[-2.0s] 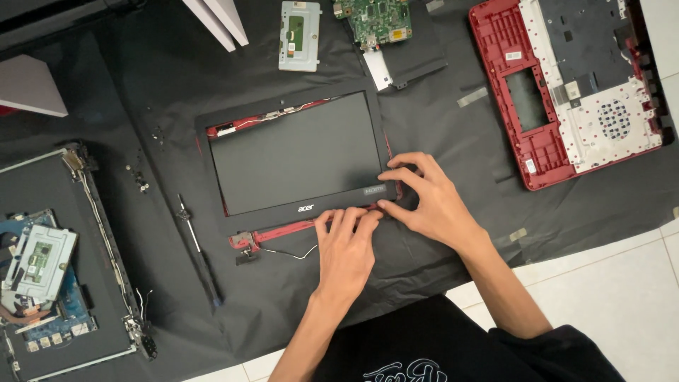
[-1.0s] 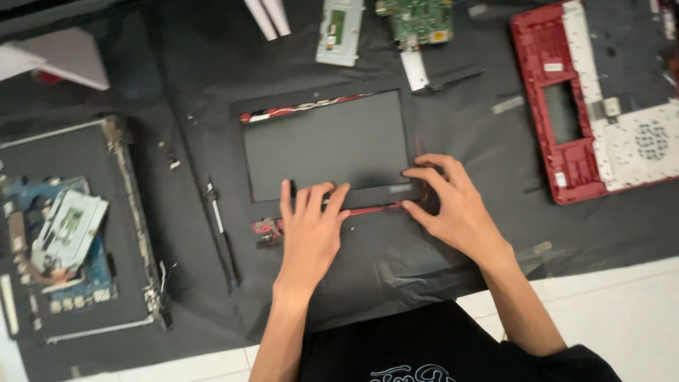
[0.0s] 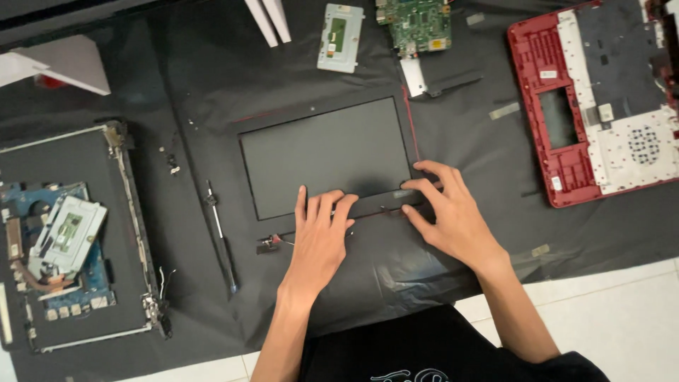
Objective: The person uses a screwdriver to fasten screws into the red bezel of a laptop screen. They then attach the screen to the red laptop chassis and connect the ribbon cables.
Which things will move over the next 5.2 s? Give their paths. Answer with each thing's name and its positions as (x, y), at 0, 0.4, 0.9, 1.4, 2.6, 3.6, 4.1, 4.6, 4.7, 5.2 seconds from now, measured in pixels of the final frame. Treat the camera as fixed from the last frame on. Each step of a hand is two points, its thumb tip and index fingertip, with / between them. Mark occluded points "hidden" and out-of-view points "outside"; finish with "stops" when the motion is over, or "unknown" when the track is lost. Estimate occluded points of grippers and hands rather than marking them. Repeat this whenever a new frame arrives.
Acer laptop screen with black bezel and red lid: (325, 160) (328, 160) (333, 160) (324, 154) (328, 181) (334, 190) (333, 187) (324, 187) stops
left hand: (349, 221)/(353, 197) (349, 221)/(354, 196) (293, 177)/(287, 158) (232, 130)/(220, 126) (189, 151)/(211, 153) (301, 150)/(295, 154) (401, 133)/(387, 133) (459, 111)/(431, 115) (461, 110)/(429, 116) (459, 116)/(438, 117)
right hand: (405, 210)/(406, 186) (406, 212)/(410, 189) (415, 187)/(419, 169) (413, 145)/(419, 134) (438, 118)/(429, 119) (452, 136)/(442, 131) (448, 137)/(439, 134) (442, 129)/(428, 126) (442, 126)/(429, 130) (446, 129)/(431, 134)

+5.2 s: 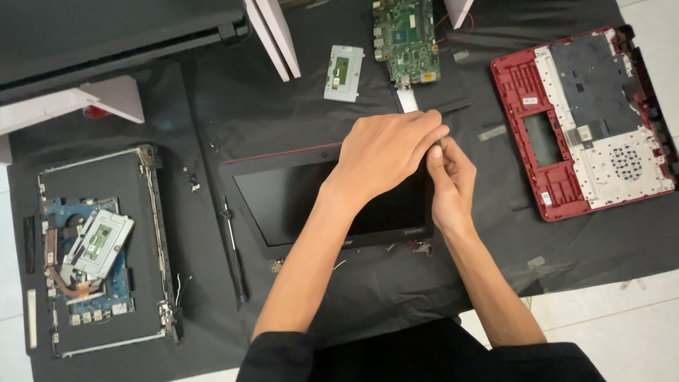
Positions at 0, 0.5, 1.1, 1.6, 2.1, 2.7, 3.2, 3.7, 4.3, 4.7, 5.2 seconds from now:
Acer laptop screen with black bezel and red lid: (333, 198) (346, 192) (351, 188) (377, 159) (369, 167) (366, 184) (350, 203) (344, 209) (334, 208) (336, 208) (324, 211)
left hand: (441, 133)/(424, 136) (303, 145)/(290, 151) (236, 169)/(250, 171) (272, 218)/(286, 229) (269, 221)/(282, 227) (227, 247)/(231, 230) (237, 257)/(242, 247) (271, 264)/(256, 256) (268, 253)/(256, 245) (264, 250)/(255, 241) (266, 257)/(237, 236)
right hand: (435, 151)/(422, 156) (445, 141)/(440, 158) (457, 138)/(453, 154) (485, 128)/(469, 127) (475, 131)/(459, 132) (449, 147)/(452, 139) (423, 162)/(413, 162) (416, 169)/(408, 175) (432, 164)/(424, 186) (317, 271)/(315, 234) (306, 243)/(298, 231)

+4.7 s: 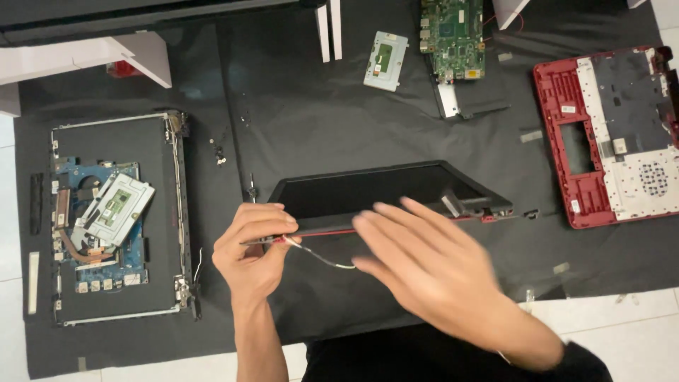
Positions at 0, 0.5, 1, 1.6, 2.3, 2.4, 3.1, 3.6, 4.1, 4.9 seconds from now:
Acer laptop screen with black bezel and red lid: (373, 196) (370, 196) (374, 195) (369, 195) (373, 198) (371, 196) (375, 196) (376, 194) (381, 204) (374, 217)
left hand: (295, 234)/(290, 224) (302, 241)/(277, 215) (317, 240)/(320, 221) (316, 238)/(325, 226) (414, 238)/(423, 219) (432, 233)/(441, 216) (458, 224)/(465, 212) (479, 219)/(480, 208) (474, 240)/(473, 237) (452, 282)/(451, 273)
right hand: (360, 257)/(365, 219) (347, 229)/(343, 216) (343, 238)/(349, 221) (450, 225)/(453, 218) (468, 229)/(474, 217) (467, 229)/(474, 219) (492, 217)/(498, 200) (486, 222)/(490, 206) (528, 209)/(499, 195) (459, 210)/(462, 223)

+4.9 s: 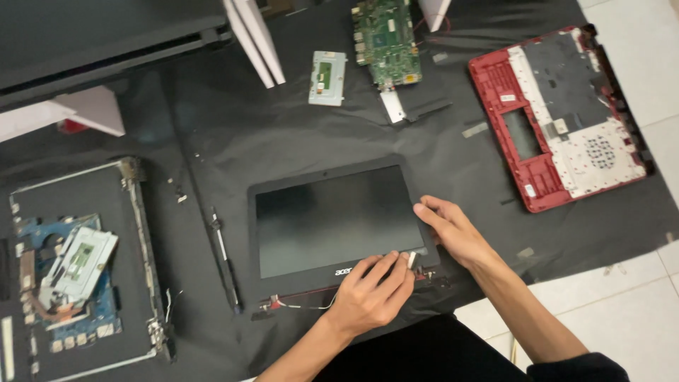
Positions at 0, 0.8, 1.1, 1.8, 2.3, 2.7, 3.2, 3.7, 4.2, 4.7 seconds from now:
Acer laptop screen with black bezel and red lid: (337, 225) (333, 208) (320, 174) (316, 166) stops
red laptop palmrest chassis: (556, 120) (556, 120) (556, 120) (556, 120) (556, 120) (556, 120) (556, 120) (556, 120) (564, 117) (570, 92)
left hand: (409, 278)/(406, 269) (234, 214)/(244, 222) (229, 187)/(228, 176) (246, 194)/(230, 179) (240, 181)/(229, 167) (241, 181)/(230, 167) (241, 182)/(229, 168) (244, 178)/(233, 167) (245, 174)/(237, 164) (395, 154)/(397, 144)
right hand: (416, 207)/(421, 219) (414, 170)/(411, 180) (395, 137)/(402, 150) (386, 150)/(394, 137) (384, 151)/(392, 135) (386, 153)/(393, 136) (418, 229)/(404, 209) (505, 162)/(525, 139) (511, 156)/(527, 146) (545, 148)/(562, 132)

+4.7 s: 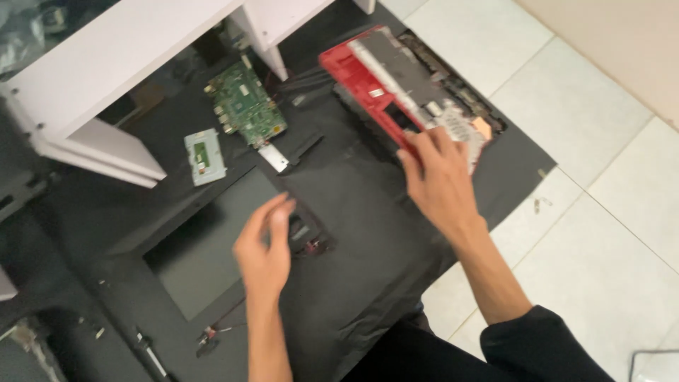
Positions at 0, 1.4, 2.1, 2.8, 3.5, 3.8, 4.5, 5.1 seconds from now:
red laptop palmrest chassis: (403, 98) (262, 238) (200, 256) (210, 254) (231, 253) (225, 258) (223, 261) (220, 262)
left hand: (280, 209)/(283, 197) (117, 274)/(152, 236) (83, 326)/(87, 296) (99, 310)/(105, 283) (143, 304)/(141, 297) (144, 320)/(138, 308) (198, 374)/(180, 341) (197, 374)/(183, 345)
right hand: (402, 154)/(408, 136) (328, 183)/(317, 177) (284, 206)/(276, 200) (295, 215)/(285, 204) (292, 222)/(286, 202) (297, 237)/(287, 219) (325, 275)/(303, 257) (313, 264)/(304, 251)

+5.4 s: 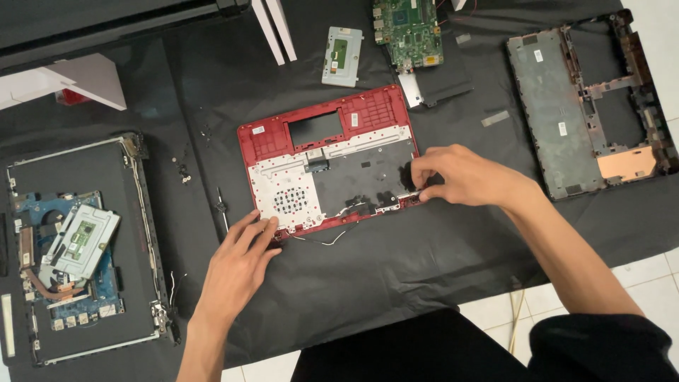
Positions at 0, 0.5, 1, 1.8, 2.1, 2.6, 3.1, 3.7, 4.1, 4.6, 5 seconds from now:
red laptop palmrest chassis: (330, 161) (332, 163) (335, 162) (334, 164) (333, 160) (335, 161) (347, 181) (359, 224) (391, 250) (339, 209) (348, 210)
left hand: (277, 250)/(275, 219) (276, 252)/(275, 223) (273, 245)/(275, 229) (271, 231)/(274, 224) (271, 229)/(273, 221) (266, 215)/(253, 199) (253, 220)/(259, 212) (266, 243)/(283, 238) (329, 277)/(343, 259) (320, 266)/(322, 249) (259, 278)/(257, 264)
right hand: (422, 199)/(423, 184) (415, 196)/(429, 179) (416, 195)/(425, 179) (415, 197)/(424, 181) (416, 195)/(421, 179) (414, 173)/(433, 136) (433, 161)/(428, 149) (490, 135)/(434, 143) (466, 167)/(418, 167) (442, 168)/(416, 160) (422, 172)/(414, 149)

